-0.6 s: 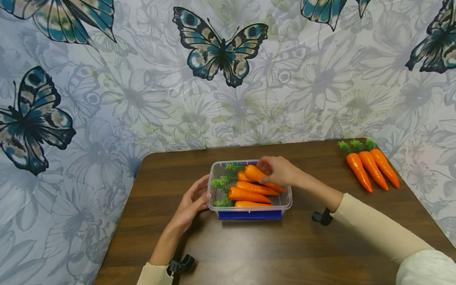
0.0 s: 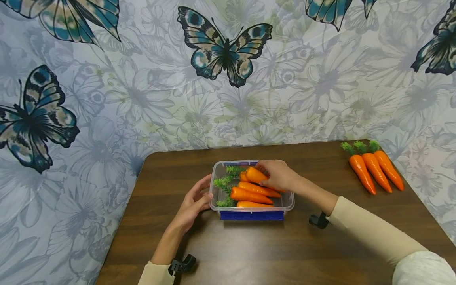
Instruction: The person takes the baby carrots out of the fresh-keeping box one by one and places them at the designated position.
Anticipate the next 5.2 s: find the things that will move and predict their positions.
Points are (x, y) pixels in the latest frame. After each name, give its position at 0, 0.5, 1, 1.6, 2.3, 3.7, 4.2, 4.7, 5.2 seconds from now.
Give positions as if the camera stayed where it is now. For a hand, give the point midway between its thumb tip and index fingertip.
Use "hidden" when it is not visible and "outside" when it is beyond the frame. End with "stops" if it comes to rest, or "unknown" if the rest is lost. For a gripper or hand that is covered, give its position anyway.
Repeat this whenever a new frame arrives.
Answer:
orange carrot with green top: (262, 179) (261, 177) (264, 175) (277, 170) (298, 168) (338, 180) (345, 179) (348, 176) (351, 177)
right hand: (251, 177) (250, 175) (254, 171) (267, 163) (289, 160) (331, 171) (337, 170) (342, 169) (345, 171)

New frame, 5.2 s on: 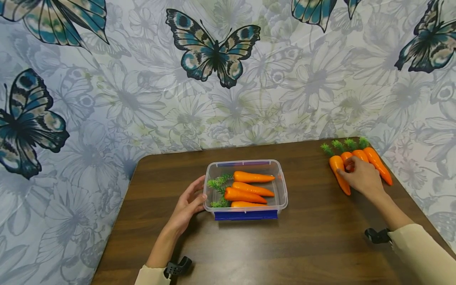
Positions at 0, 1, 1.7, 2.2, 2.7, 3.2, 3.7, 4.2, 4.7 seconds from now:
right hand: (336, 168) (336, 170) (325, 164) (305, 165) (286, 166) (269, 171) (260, 174) (247, 179) (235, 189)

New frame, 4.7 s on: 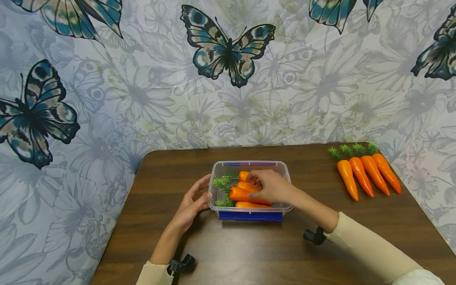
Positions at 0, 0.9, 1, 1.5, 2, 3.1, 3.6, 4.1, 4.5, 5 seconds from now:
dark orange carrot with green top: (249, 196) (249, 196) (249, 196) (250, 194) (251, 190) (274, 177) (290, 178) (306, 179) (315, 181) (324, 184)
right hand: (241, 189) (234, 195) (234, 196) (235, 192) (239, 184) (261, 168) (278, 168) (295, 167) (305, 169) (315, 172)

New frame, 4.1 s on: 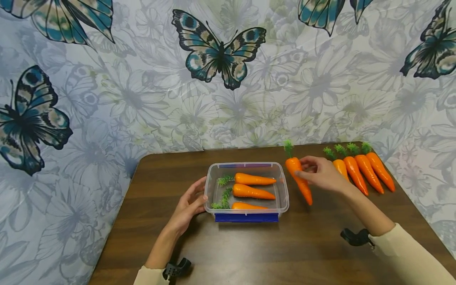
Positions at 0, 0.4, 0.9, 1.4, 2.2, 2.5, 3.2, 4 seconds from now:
dark orange carrot with green top: (300, 180) (309, 181) (318, 183) (326, 184) (331, 183) stops
right hand: (290, 168) (299, 169) (310, 172) (317, 174) (325, 174) (327, 174) (323, 170) (280, 175)

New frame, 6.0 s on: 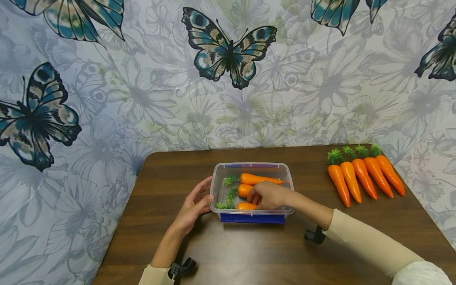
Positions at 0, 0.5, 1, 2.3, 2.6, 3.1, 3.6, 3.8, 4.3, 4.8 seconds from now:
orange carrot with green top: (253, 207) (254, 204) (257, 204) (282, 174) (290, 172) (306, 175) (318, 183) (322, 185) (325, 189) (328, 187)
right hand: (247, 206) (246, 202) (248, 202) (271, 169) (279, 163) (296, 162) (308, 169) (312, 171) (314, 175) (320, 174)

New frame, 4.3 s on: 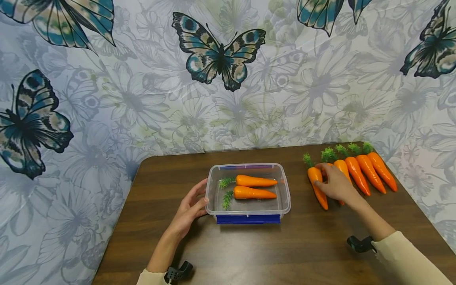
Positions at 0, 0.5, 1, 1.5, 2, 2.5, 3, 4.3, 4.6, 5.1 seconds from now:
right hand: (308, 174) (314, 173) (312, 171) (279, 171) (251, 183) (237, 193) (236, 195) (236, 196) (238, 188) (248, 179)

